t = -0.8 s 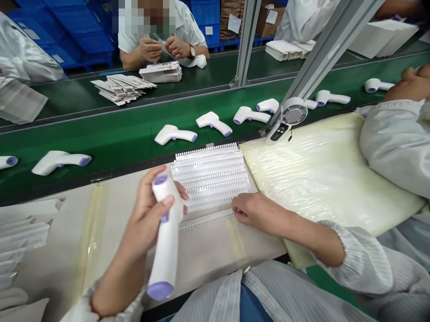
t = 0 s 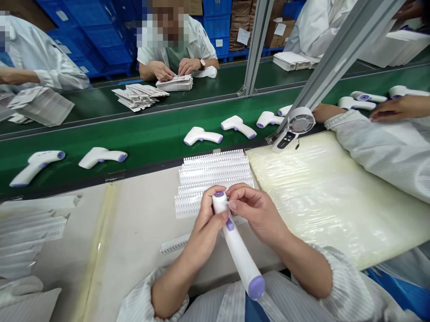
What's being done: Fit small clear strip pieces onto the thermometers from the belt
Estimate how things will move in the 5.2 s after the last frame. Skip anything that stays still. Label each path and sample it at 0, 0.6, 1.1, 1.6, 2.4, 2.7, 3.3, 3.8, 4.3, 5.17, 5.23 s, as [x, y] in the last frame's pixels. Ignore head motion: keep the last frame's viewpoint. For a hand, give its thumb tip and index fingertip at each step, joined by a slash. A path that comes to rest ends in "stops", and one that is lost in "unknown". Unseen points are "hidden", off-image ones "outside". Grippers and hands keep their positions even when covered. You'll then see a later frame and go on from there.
white and purple thermometer: [236, 245] [239, 242] [238, 242] [243, 240] [178, 178] [214, 128] [258, 120] stops
white and purple thermometer: [37, 165] [37, 165] [37, 165] [37, 165] [37, 165] [99, 152] [140, 213] [209, 238] [234, 244] [232, 245] [229, 249]
long strip of small clear pieces: [188, 240] [188, 240] [188, 240] [188, 240] [188, 240] [188, 240] [199, 233] [221, 228] [173, 259] stops
left hand: [227, 210]/[224, 193] [225, 208]/[224, 192] [227, 210]/[226, 194] [224, 201]/[227, 192] [165, 153]/[169, 142] [130, 132]/[129, 132] [148, 172]/[139, 151] [213, 207]/[207, 192] [225, 212]/[220, 194] [216, 206]/[220, 197] [213, 205]/[218, 196]
right hand: [226, 205]/[231, 207] [228, 204]/[231, 208] [228, 205]/[230, 209] [228, 204]/[232, 208] [206, 187]/[198, 173] [221, 131]/[218, 126] [242, 217]/[240, 222] [241, 222]/[240, 228] [222, 205]/[225, 208] [222, 201]/[232, 198] [226, 197]/[233, 195]

